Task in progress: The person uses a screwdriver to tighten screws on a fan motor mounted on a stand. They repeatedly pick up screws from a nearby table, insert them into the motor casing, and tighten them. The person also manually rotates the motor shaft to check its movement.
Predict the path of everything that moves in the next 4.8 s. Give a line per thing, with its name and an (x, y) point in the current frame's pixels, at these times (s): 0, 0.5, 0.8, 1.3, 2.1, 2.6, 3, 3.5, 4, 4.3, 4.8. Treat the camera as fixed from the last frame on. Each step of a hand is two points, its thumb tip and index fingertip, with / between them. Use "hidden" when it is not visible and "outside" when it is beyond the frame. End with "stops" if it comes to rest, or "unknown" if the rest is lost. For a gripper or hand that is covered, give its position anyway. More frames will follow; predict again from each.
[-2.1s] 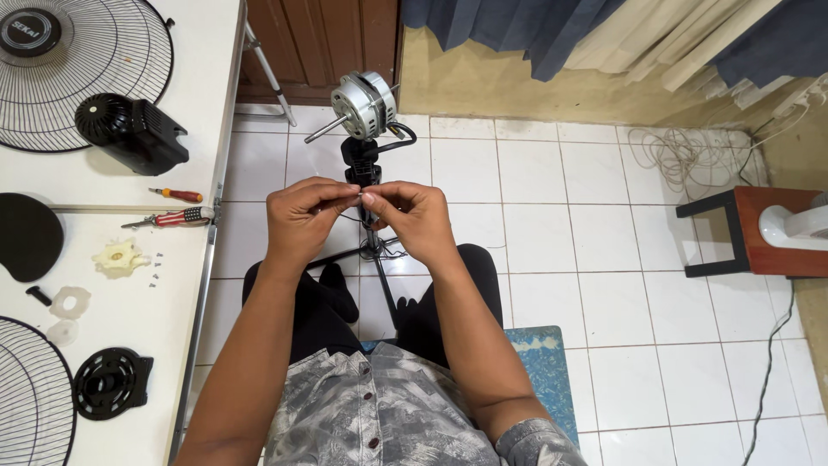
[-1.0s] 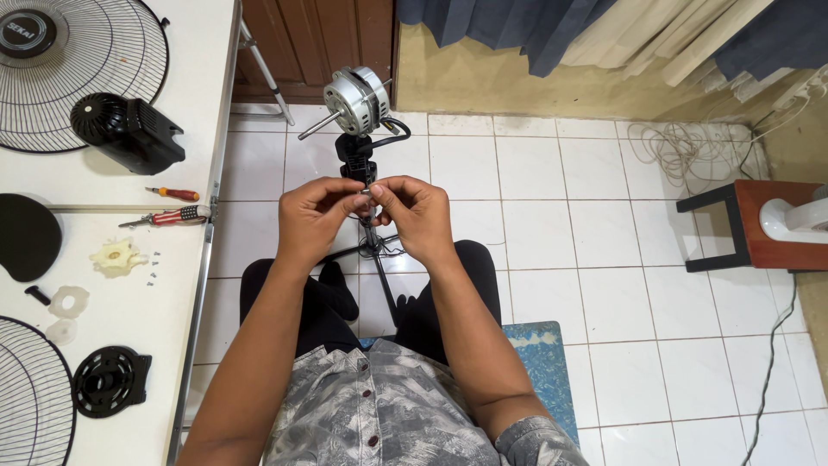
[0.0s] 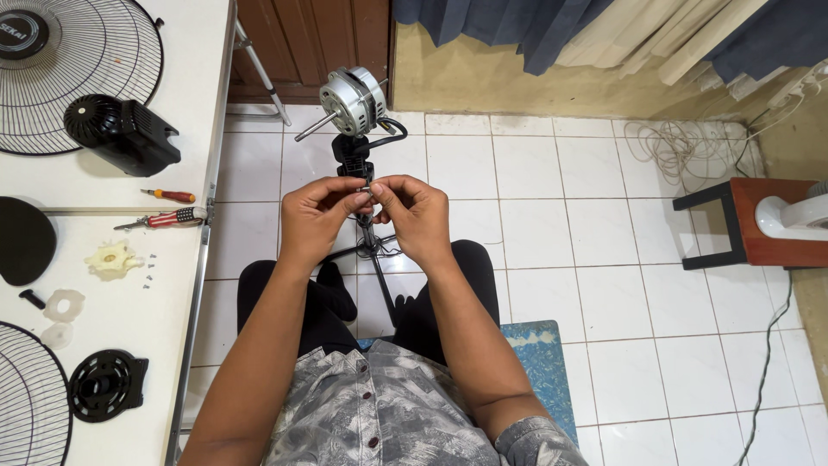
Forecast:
silver fan motor: (353, 101) (353, 101) (353, 101) (346, 104) (348, 112) (348, 111) (342, 113) (339, 122) stops
small metal screw: (365, 189) (372, 185) (371, 183) (363, 170) (350, 149) (349, 146) (374, 100) hidden hidden hidden hidden
left hand: (361, 195)/(362, 181) (362, 183)/(368, 178) (364, 180)/(369, 187) (340, 150)/(335, 153) (302, 131)/(316, 129) (337, 123)/(320, 112) (322, 117)/(311, 105) (313, 120)/(309, 106) stops
right hand: (374, 186)/(370, 188) (378, 185)/(380, 181) (377, 182)/(379, 178) (395, 117)/(391, 117) (361, 150)/(362, 149) (359, 145)/(358, 145) (382, 98)/(381, 100) (369, 125)/(371, 131) (358, 129)/(361, 130) (358, 127)/(362, 123) (357, 127)/(366, 115)

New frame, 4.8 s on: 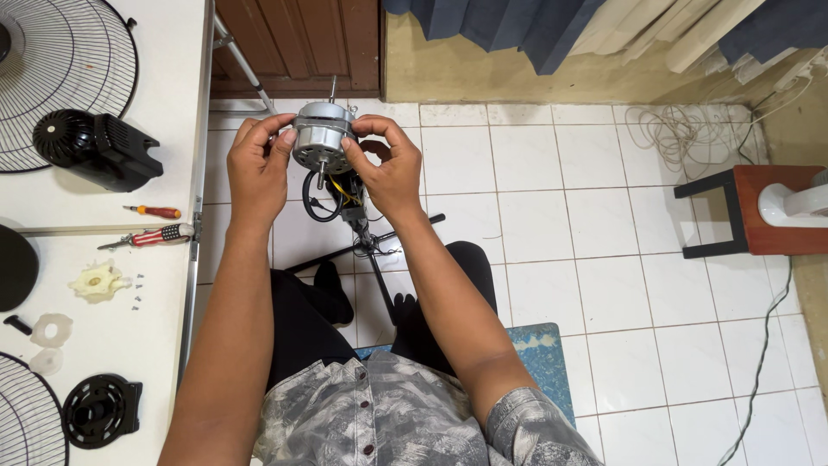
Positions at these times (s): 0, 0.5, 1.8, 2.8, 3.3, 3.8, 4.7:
silver fan motor: (325, 136) (321, 137) (319, 127) (320, 136) (318, 135) (324, 137) (307, 125)
small metal screw: hidden hidden (334, 139) (341, 123) (337, 128) (337, 129) (317, 133)
left hand: (297, 132)/(294, 118) (283, 134)/(287, 114) (326, 143)/(337, 131) (329, 143)/(331, 113) (328, 146)/(331, 118) (327, 147)/(334, 120) (322, 151)/(304, 134)
right hand: (346, 141)/(354, 127) (344, 137)/(347, 118) (340, 145)/(342, 128) (346, 123)/(346, 115) (345, 127)/(342, 120) (344, 126)/(343, 127) (327, 135)/(326, 129)

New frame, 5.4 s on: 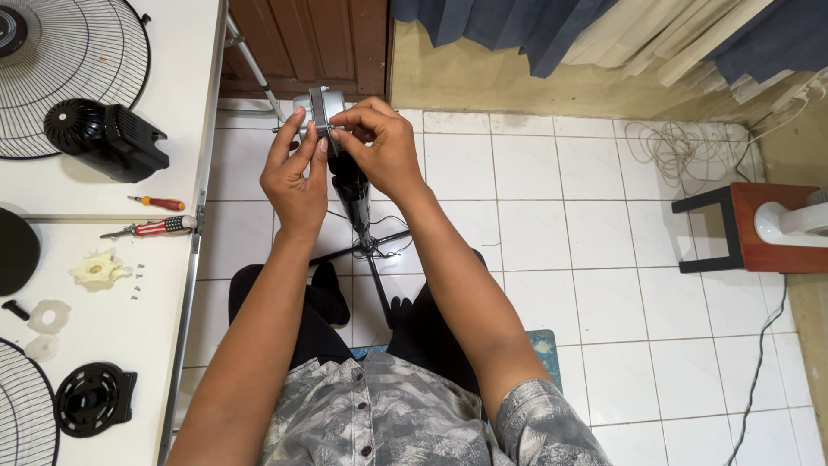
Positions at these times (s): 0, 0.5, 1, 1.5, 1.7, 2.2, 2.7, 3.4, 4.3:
right hand: (334, 132)/(334, 121) (338, 130)/(336, 122) (336, 134)/(333, 118) (334, 125)/(334, 116) (336, 128)/(333, 117) (334, 125)/(331, 116) (337, 127)/(339, 119) (334, 107)/(336, 106) (333, 109)/(338, 101)

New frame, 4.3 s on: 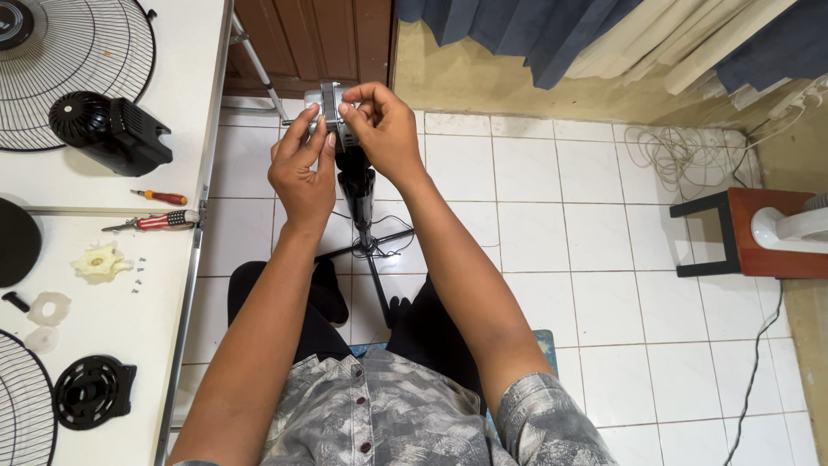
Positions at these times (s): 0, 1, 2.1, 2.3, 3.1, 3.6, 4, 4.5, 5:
silver fan motor: (331, 114) (332, 113) (334, 114) (334, 114) (336, 114) (339, 120) (339, 117) (342, 116) (349, 124)
left hand: (333, 139)/(328, 118) (335, 140)/(329, 119) (335, 139)/(331, 119) (336, 140)/(332, 119) (337, 140)/(333, 119) (312, 136)/(326, 116) (317, 145)/(312, 118) (314, 144)/(309, 118) (263, 196)/(258, 180)
right hand: (343, 107)/(347, 100) (347, 109)/(348, 104) (345, 117)/(350, 104) (347, 107)/(350, 104) (347, 107)/(352, 103) (332, 136)/(355, 102) (335, 141)/(358, 101) (337, 142)/(360, 106) (278, 206)/(285, 191)

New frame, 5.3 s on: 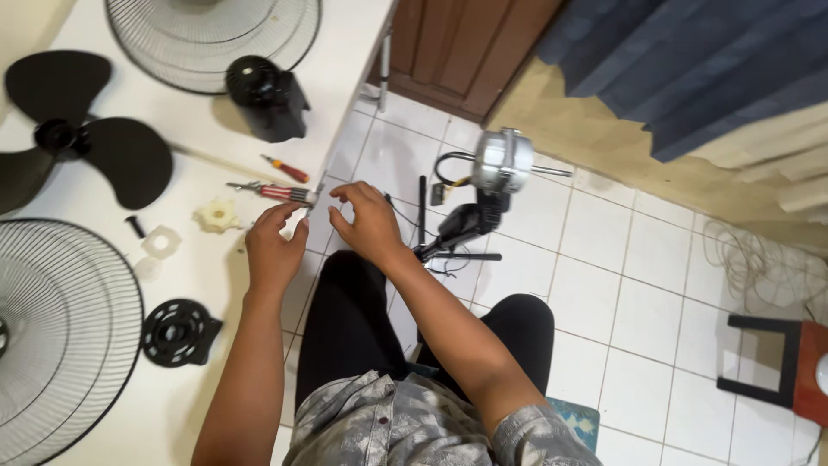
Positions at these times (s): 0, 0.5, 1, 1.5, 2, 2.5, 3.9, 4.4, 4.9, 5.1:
silver fan motor: (502, 160) (502, 160) (502, 160) (502, 160) (502, 160) (502, 160) (521, 188) (529, 185) stops
flag-pattern screwdriver: (274, 192) (277, 194) (278, 195) (292, 196) (328, 207) (424, 214) (563, 258) (569, 254) (574, 249) (578, 250)
left hand: (304, 219)/(299, 203) (258, 229)/(254, 215) (245, 208)/(226, 187) (251, 187)/(251, 176) (270, 196)/(273, 187) (398, 151)/(403, 132) (539, 178)/(536, 169) (533, 209)/(544, 166) stops
right hand: (331, 210)/(333, 194) (298, 201)/(291, 190) (299, 210)/(295, 190) (311, 210)/(308, 193) (345, 223)/(344, 209) (428, 233)/(432, 217) (550, 275)/(555, 262) (558, 270)/(563, 260) (562, 267)/(567, 255) (565, 268)/(569, 257)

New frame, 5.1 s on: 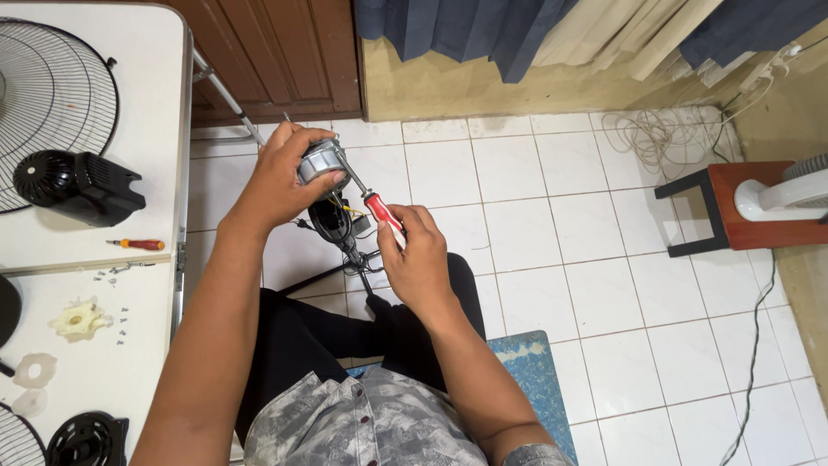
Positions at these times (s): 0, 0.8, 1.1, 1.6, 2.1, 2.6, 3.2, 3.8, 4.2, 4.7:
right hand: (382, 220)/(386, 208) (378, 215)/(388, 208) (380, 220)/(391, 208) (380, 222)/(388, 214) (376, 216)/(389, 207) (369, 207)/(379, 187) (369, 212)/(383, 197) (362, 213)/(389, 202) (369, 212)/(378, 206) (368, 230)/(378, 202)

